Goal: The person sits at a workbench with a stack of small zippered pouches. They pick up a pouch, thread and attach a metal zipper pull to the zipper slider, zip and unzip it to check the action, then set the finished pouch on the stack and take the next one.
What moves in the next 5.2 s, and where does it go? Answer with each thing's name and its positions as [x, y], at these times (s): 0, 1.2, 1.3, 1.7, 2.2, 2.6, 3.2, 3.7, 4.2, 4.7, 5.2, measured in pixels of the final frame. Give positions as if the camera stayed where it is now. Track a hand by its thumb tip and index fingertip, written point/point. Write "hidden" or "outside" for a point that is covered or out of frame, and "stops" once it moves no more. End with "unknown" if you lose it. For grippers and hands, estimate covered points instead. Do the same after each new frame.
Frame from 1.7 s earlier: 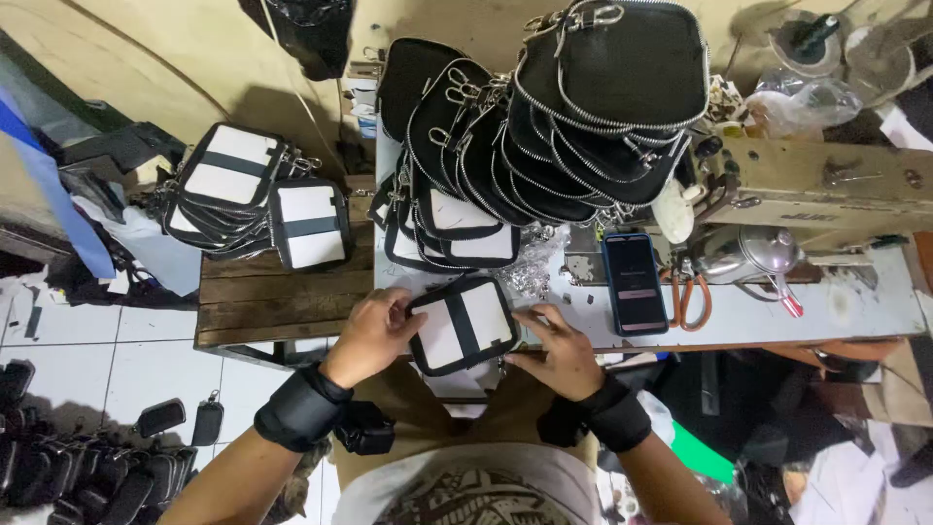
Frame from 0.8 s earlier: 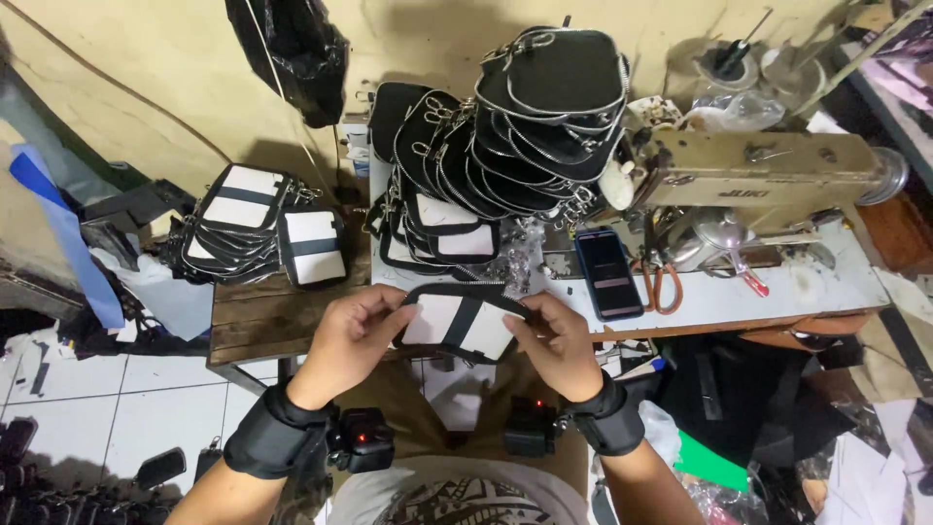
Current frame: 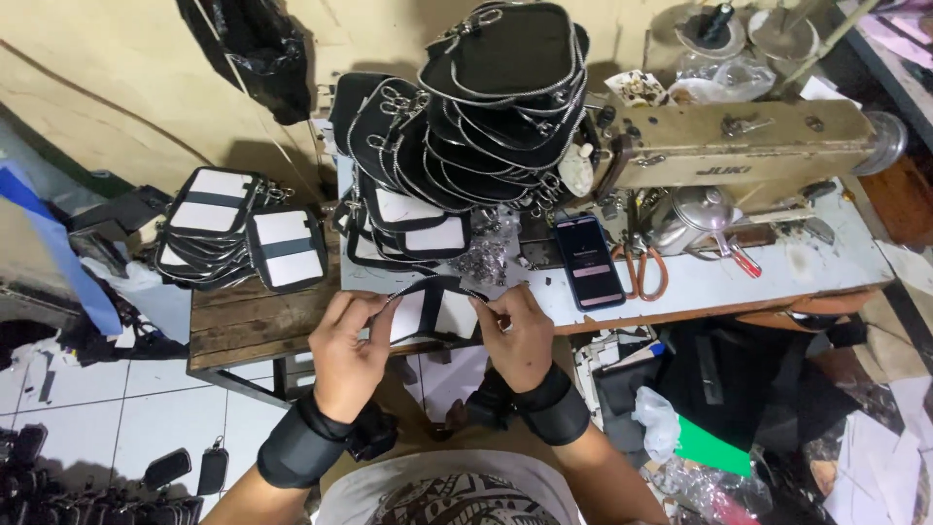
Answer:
black zippered pouch with white lining: [433, 314] [444, 293] [447, 295] [426, 295] [416, 292] [410, 293] [406, 294] [429, 298] [444, 291] [440, 292] [439, 303]
blue-cased smartphone: [588, 262] [588, 262] [588, 262] [588, 262] [588, 258] [599, 230] [594, 231] [583, 234] stops
left hand: [392, 299]/[390, 303] [462, 336]/[434, 267] [439, 327]/[430, 277] [408, 320]/[395, 264] [398, 322]/[385, 263] [394, 323]/[381, 264] [392, 321]/[382, 264] [404, 319]/[381, 280] [403, 331]/[415, 341] [385, 313]/[355, 300] [429, 349]/[421, 298]
right hand: [477, 301]/[496, 313] [453, 292]/[471, 293] [445, 301]/[461, 289] [547, 310]/[580, 278] [583, 302]/[617, 277] [586, 252]/[623, 236] [585, 255]/[629, 233] [446, 303]/[445, 295] [475, 292]/[471, 278] [437, 340]/[449, 270] [424, 356]/[429, 275]

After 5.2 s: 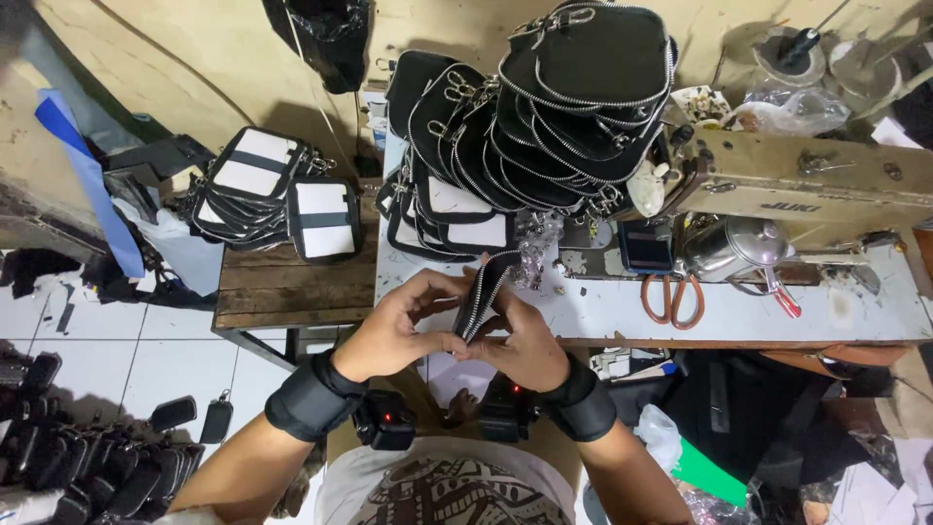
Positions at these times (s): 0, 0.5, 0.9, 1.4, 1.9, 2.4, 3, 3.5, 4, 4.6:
black zippered pouch with white lining: [483, 298] [453, 310] [447, 330] [444, 337] [446, 355] [443, 329] [443, 319] [442, 325] [451, 345] [449, 334]
left hand: [466, 344]/[464, 290] [467, 375]/[475, 284] [455, 388]/[474, 310] [458, 393]/[479, 320] [449, 414]/[489, 338] [458, 387]/[480, 320] [467, 380]/[470, 302] [465, 380]/[467, 301] [459, 380]/[472, 331] [465, 385]/[471, 309]
right hand: [460, 350]/[475, 267] [465, 343]/[490, 286] [466, 327]/[463, 330] [487, 315]/[462, 305] [490, 317]/[471, 317] [495, 325]/[483, 297] [456, 361]/[467, 305] [458, 367]/[470, 314] [449, 315]/[465, 312] [484, 313]/[476, 303]

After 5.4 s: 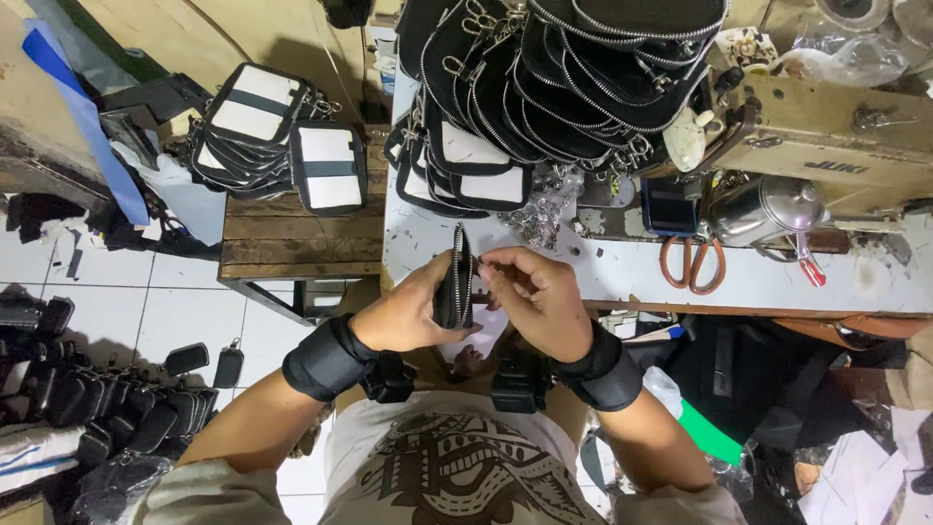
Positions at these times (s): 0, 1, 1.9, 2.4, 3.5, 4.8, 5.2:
black zippered pouch with white lining: [455, 283] [465, 300] [478, 268] [457, 271] [461, 294] [460, 321] [463, 314]
small metal zipper slider: hidden hidden hidden [570, 231] [498, 253] [500, 261] [492, 279]
left hand: [469, 334]/[473, 272] [464, 329]/[478, 273] [460, 252]/[453, 251] [448, 251]/[441, 247] [483, 259]/[476, 253] [488, 297]/[494, 283] [485, 291]/[492, 277]
right hand: [489, 271]/[481, 261] [485, 281]/[487, 259] [496, 254]/[491, 245] [566, 252]/[570, 252] [500, 259]/[497, 252] [510, 258]/[496, 255] [500, 270]/[495, 268]

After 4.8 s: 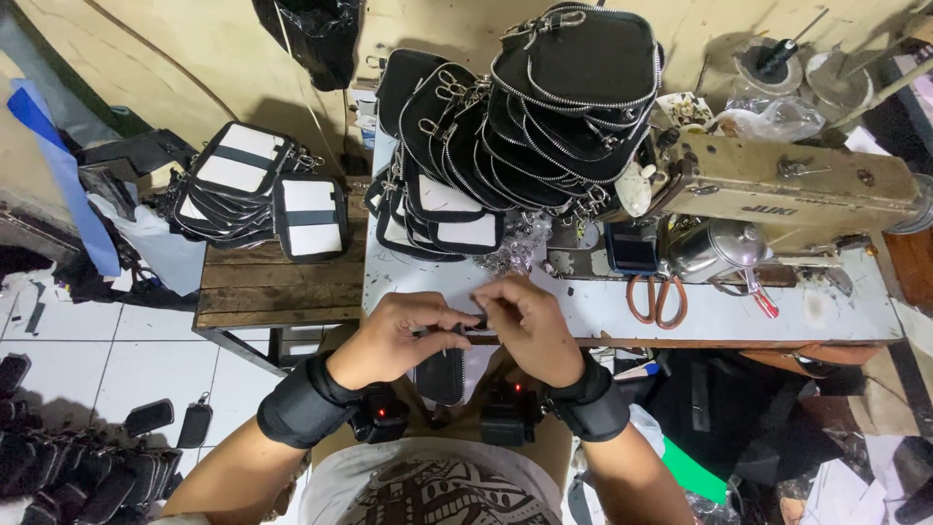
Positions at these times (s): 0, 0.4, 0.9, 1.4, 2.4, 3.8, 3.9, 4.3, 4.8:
black zippered pouch with white lining: [442, 362] [444, 355] [433, 347] [433, 341] [432, 346] [449, 320] [449, 320] [447, 325] [476, 308]
small metal zipper slider: [477, 303] [470, 321] [470, 305] [468, 296] [465, 295] [461, 293] [460, 293] [464, 294] [463, 301]
left hand: [467, 337]/[472, 324] [464, 332]/[470, 318] [460, 300]/[467, 295] [470, 313]/[470, 298] [458, 299]/[464, 300] stops
right hand: [486, 301]/[473, 298] [477, 312]/[472, 310] [477, 316]/[479, 312] [478, 297]/[471, 283] [470, 302]/[462, 278] [502, 303]/[478, 298] [499, 301]/[475, 295] [487, 307]/[475, 304] [474, 305]/[471, 303]

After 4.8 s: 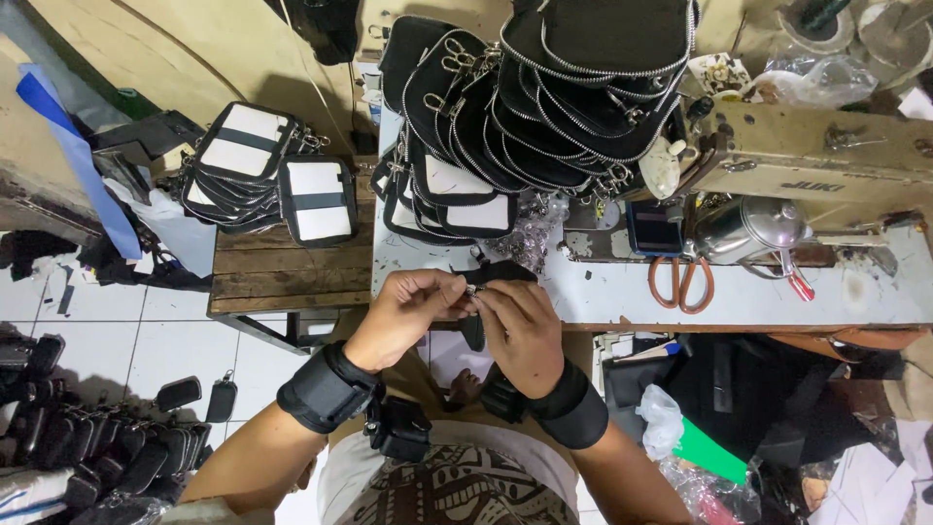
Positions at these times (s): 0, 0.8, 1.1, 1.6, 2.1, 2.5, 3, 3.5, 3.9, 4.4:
black zippered pouch with white lining: [485, 296] [486, 294] [487, 294] [488, 295] [449, 319] [460, 298] [468, 295] [461, 306] [464, 317] [455, 315]
small metal zipper slider: [471, 289] [472, 294] [471, 294] [470, 292] [474, 278] [496, 247] [504, 242] [482, 255] [484, 267] hidden
left hand: [467, 282]/[476, 292] [467, 285]/[472, 297] [465, 287]/[471, 295] [465, 285]/[469, 295] [479, 274]/[476, 284] [506, 243]/[496, 258] [519, 243]/[507, 253] [480, 248]/[481, 259] [472, 260]/[472, 276] [475, 258]/[466, 264]
right hand: [483, 293]/[479, 290] [478, 295]/[474, 299] [473, 298]/[475, 295] [473, 301]/[474, 293] [480, 288]/[474, 292] [499, 254]/[501, 257] [507, 255]/[507, 251] [485, 266]/[488, 260] [490, 283]/[489, 273] [491, 288]/[489, 273]

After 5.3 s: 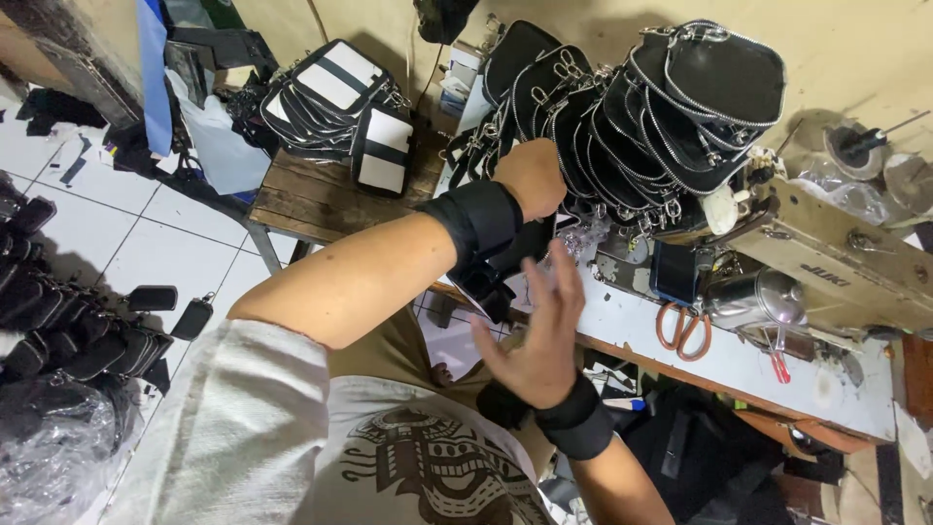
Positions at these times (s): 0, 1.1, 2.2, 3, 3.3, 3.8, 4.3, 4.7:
black zippered pouch with white lining: [518, 248] [530, 255] [545, 280] [562, 276] [552, 268] [549, 272] [571, 264] [552, 262]
small metal zipper slider: hidden hidden [572, 246] [563, 222] [559, 213] [561, 211] [584, 206] [567, 202]
small red and silver hand tool: [780, 366] [780, 366] [780, 366] [780, 366] [780, 366] [764, 359] [751, 353] [792, 427]
left hand: [560, 176]/[550, 186] [559, 199]/[557, 202] [573, 246]/[566, 242] [584, 250]/[581, 246] [560, 226]/[552, 223] [561, 220]/[553, 227] [586, 212]/[579, 226] [568, 208]/[563, 219]
right hand: [477, 313]/[523, 259] [573, 217]/[574, 209] [560, 267]/[577, 257] [580, 277]/[596, 270] [692, 339]/[701, 334] [773, 370]/[763, 360] [757, 369]/[760, 376] [785, 434]/[793, 437]

